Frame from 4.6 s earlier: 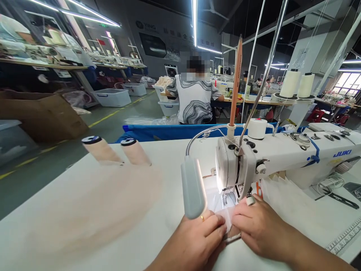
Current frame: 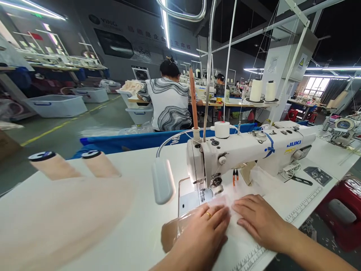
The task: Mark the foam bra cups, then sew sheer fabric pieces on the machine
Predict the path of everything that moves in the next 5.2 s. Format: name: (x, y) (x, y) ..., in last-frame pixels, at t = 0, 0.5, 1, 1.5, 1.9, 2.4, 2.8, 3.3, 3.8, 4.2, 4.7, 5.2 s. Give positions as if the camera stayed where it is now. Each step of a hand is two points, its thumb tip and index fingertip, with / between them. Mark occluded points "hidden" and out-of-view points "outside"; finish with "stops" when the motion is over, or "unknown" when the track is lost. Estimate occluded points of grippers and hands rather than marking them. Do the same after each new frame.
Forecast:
sheer pale fabric piece: (231, 215) (216, 233) (207, 244) (175, 267) (201, 246) (199, 233) (201, 231) (203, 231) (203, 231) (203, 232) (202, 235) (204, 236)
right hand: (239, 219)/(231, 211) (254, 191)/(247, 187) (211, 234)/(214, 238) (208, 251)/(202, 252) (222, 244)/(209, 248) (202, 221)/(204, 224) (201, 222)/(203, 219) (202, 217)/(207, 221) (204, 220)/(207, 223) (205, 220)/(206, 224) (204, 222)/(205, 226) (206, 224)/(208, 226)

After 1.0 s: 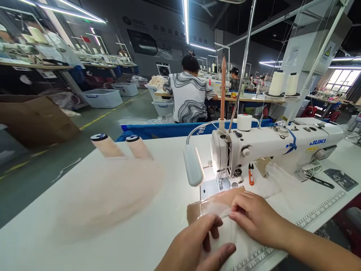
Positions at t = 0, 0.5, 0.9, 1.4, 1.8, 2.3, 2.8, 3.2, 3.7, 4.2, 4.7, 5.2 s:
sheer pale fabric piece: (227, 226) (200, 239) (221, 226) (219, 215) (221, 213) (224, 214) (223, 214) (223, 214) (222, 217) (224, 218) (223, 214) (224, 208)
left hand: (230, 244)/(221, 240) (182, 233)/(169, 241) (212, 216)/(207, 218) (219, 203)/(214, 210) (221, 202)/(220, 217) (226, 203)/(221, 212) (226, 200)/(220, 216) (222, 201)/(216, 210) (223, 203)/(215, 210) (223, 204)/(214, 216) (216, 203)/(220, 213) (214, 202)/(221, 203)
right hand: (230, 218)/(233, 222) (226, 232)/(221, 232) (240, 228)/(229, 229) (222, 205)/(223, 208) (221, 206)/(222, 203) (222, 201)/(227, 206) (224, 204)/(226, 207) (224, 204)/(225, 208) (224, 206)/(225, 210) (225, 208)/(227, 210) (227, 199)/(224, 200) (231, 197)/(226, 202)

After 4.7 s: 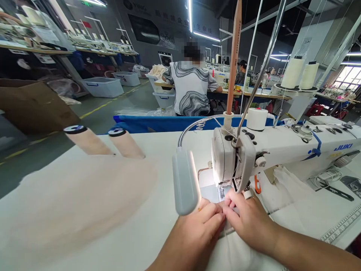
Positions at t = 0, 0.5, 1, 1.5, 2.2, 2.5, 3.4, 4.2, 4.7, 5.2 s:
sheer pale fabric piece: (226, 230) (226, 222) (227, 218) (223, 221) (222, 206) (225, 217) (223, 212) (224, 214) (225, 213) (223, 208)
left hand: (217, 216)/(222, 228) (215, 215)/(223, 214) (214, 213)/(224, 205) (219, 264)/(219, 227) (212, 209)/(215, 222) (214, 223)/(211, 241) (212, 211)/(220, 220) (213, 222)/(225, 228) unknown
right hand: (230, 208)/(227, 211) (235, 206)/(228, 212) (235, 201)/(226, 204) (230, 262)/(228, 231) (237, 199)/(235, 207) (234, 223)/(239, 233) (230, 215)/(230, 216) (236, 219)/(230, 224) (237, 214)/(232, 222) (234, 206)/(227, 209)

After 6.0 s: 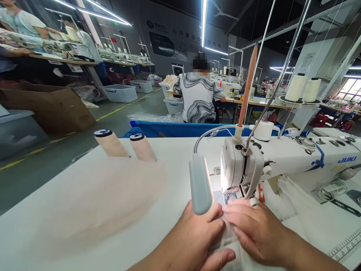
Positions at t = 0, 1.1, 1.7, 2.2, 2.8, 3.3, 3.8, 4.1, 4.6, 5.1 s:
sheer pale fabric piece: (227, 232) (228, 224) (228, 222) (227, 215) (226, 209) (201, 233) (215, 237) (217, 228) (222, 227) (221, 226)
left hand: (228, 252)/(217, 242) (218, 224)/(227, 224) (217, 233)/(224, 244) (215, 217)/(227, 224) (214, 212)/(221, 199) (203, 201)/(206, 213) (205, 229)/(204, 230) (214, 221)/(208, 224) (226, 221)/(213, 238) (226, 223)/(219, 229)
right hand: (237, 229)/(225, 224) (244, 224)/(233, 229) (242, 228)/(231, 233) (244, 219)/(230, 221) (243, 212)/(227, 205) (219, 248)/(203, 235) (232, 251)/(224, 262) (227, 238)/(240, 244) (228, 228)/(229, 222) (231, 225)/(232, 229)

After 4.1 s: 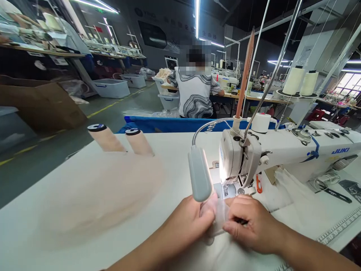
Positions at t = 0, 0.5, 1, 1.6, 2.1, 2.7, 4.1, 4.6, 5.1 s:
sheer pale fabric piece: (217, 217) (221, 216) (220, 215) (221, 219) (229, 224) (227, 214) (222, 202) (228, 211) (227, 211)
left hand: (213, 211)/(208, 214) (225, 210)/(213, 227) (225, 212)/(218, 218) (226, 216)/(215, 224) unknown
right hand: (226, 226)/(238, 230) (227, 217)/(227, 211) (230, 214)/(231, 218) (232, 217)/(233, 220) (234, 207)/(231, 211) (238, 204)/(228, 208) (232, 200)/(230, 209) (239, 214)/(237, 226) (238, 211)/(230, 222)

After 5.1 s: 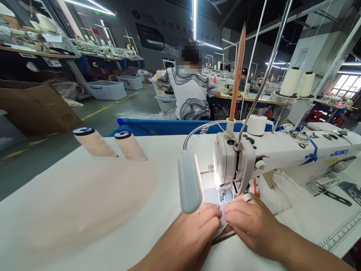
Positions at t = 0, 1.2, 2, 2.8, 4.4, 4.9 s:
sheer pale fabric piece: (223, 218) (217, 208) (216, 207) (223, 218) (220, 208) (211, 226)
left hand: (209, 227)/(219, 237) (213, 209)/(210, 223) (218, 206)/(213, 219) (211, 231)/(221, 239) (210, 210)/(217, 213) (204, 205)/(207, 211)
right hand: (234, 218)/(226, 230) (232, 202)/(229, 212) (229, 204)/(223, 210) (240, 228)/(228, 236) (239, 210)/(224, 209) (231, 222)/(223, 225)

